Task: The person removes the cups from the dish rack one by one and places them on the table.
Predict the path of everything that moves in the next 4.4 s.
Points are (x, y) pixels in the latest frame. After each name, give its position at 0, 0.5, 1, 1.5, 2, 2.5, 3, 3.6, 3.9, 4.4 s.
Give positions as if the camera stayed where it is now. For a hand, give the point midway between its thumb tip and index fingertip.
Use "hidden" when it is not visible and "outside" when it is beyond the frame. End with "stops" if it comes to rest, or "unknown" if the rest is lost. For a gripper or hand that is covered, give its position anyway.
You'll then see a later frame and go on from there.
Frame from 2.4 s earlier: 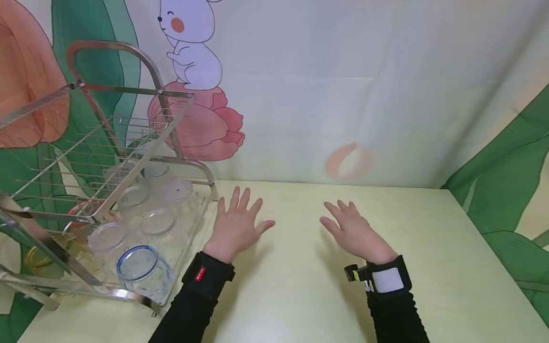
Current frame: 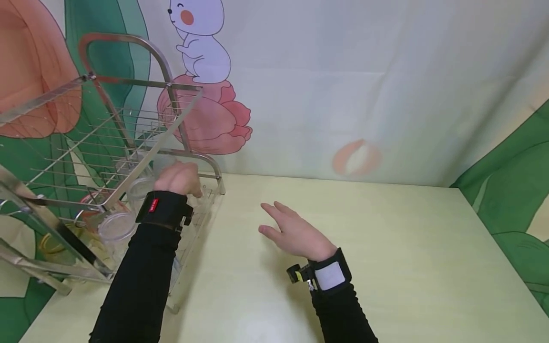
short clear glass: (194, 198) (198, 193) (211, 187) (229, 192) (241, 191) (253, 191) (260, 190) (267, 187) (268, 185) (277, 184)
left hand: (201, 188) (202, 180) (216, 168) (227, 172) (233, 172) (242, 174) (247, 175) (251, 176) (252, 175) (260, 172)

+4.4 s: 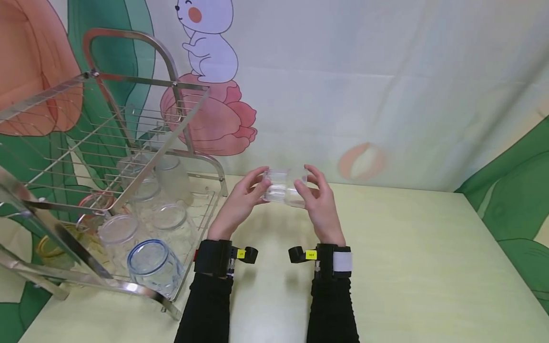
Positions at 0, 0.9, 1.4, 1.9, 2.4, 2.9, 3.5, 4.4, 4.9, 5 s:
short clear glass: (286, 187) (297, 188) (310, 190) (327, 189) (337, 192) (343, 194) (344, 196) (339, 193) (335, 193) (334, 193)
left hand: (265, 174) (273, 180) (278, 189) (283, 195) (271, 198) (256, 196) (230, 189) (195, 204) (195, 208) (193, 209)
right hand: (291, 173) (301, 174) (311, 175) (324, 174) (328, 178) (326, 178) (321, 180) (314, 179) stops

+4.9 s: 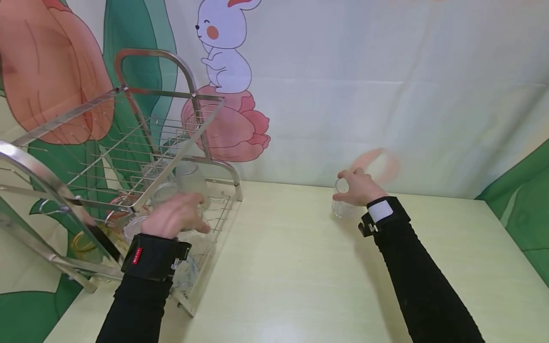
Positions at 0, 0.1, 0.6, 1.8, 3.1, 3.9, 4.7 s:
tall clear glass: (196, 239) (196, 239) (194, 234) (197, 235) (230, 211) (267, 213) (287, 208)
left hand: (210, 211) (209, 211) (204, 211) (207, 215) (231, 195) (256, 198) (269, 198)
right hand: (323, 185) (323, 185) (321, 185) (314, 180) (309, 186) (302, 190) (299, 193)

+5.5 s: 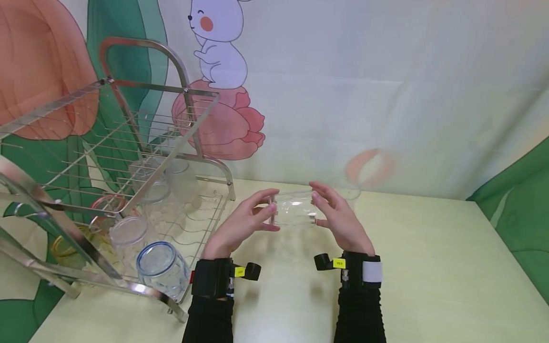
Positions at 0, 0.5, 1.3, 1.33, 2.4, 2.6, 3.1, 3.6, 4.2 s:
tall clear glass: (293, 209) (298, 209) (299, 209) (299, 209) (307, 210) (311, 210) (320, 210) (332, 210) (339, 209)
left hand: (273, 196) (273, 195) (275, 200) (275, 200) (273, 207) (268, 210) (253, 211) (222, 218) (199, 229)
right hand: (300, 187) (297, 187) (298, 187) (298, 187) (307, 187) (309, 188) (316, 188) (325, 187) (330, 186)

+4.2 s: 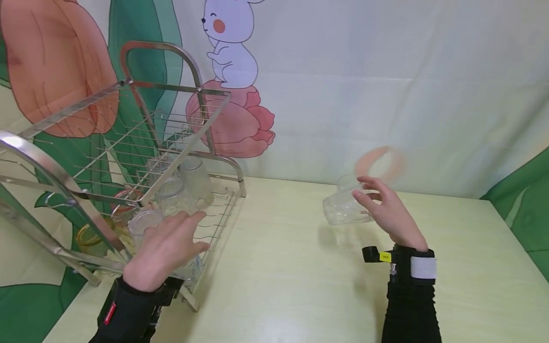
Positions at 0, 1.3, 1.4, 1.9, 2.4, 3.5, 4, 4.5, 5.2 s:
tall clear glass: (347, 207) (370, 209) (370, 208) (372, 212) (378, 215) (377, 199) stops
blue-tinted glass: (188, 267) (188, 267) (188, 267) (185, 266) (184, 266) (181, 255) (184, 247) (202, 239) (239, 228)
left hand: (210, 224) (198, 239) (197, 240) (199, 241) (199, 239) (198, 231) (202, 225) (217, 215) (237, 209)
right hand: (339, 184) (353, 186) (352, 186) (355, 189) (359, 193) (357, 186) (356, 186) stops

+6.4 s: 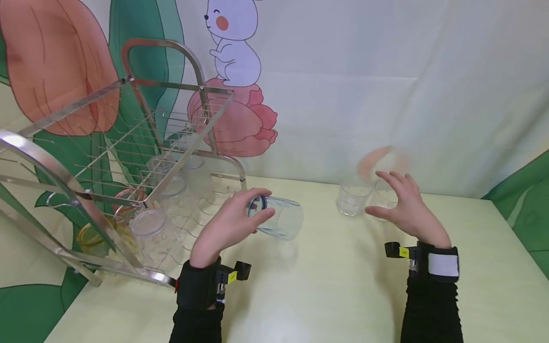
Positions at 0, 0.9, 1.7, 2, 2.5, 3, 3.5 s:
blue-tinted glass: (277, 217) (301, 209) (308, 204) (313, 202) (317, 203) (317, 202) (324, 202)
left hand: (267, 200) (283, 194) (287, 191) (289, 190) (293, 192) (290, 192) (262, 181)
right hand: (354, 189) (332, 186) (317, 192) (317, 190) (320, 191) stops

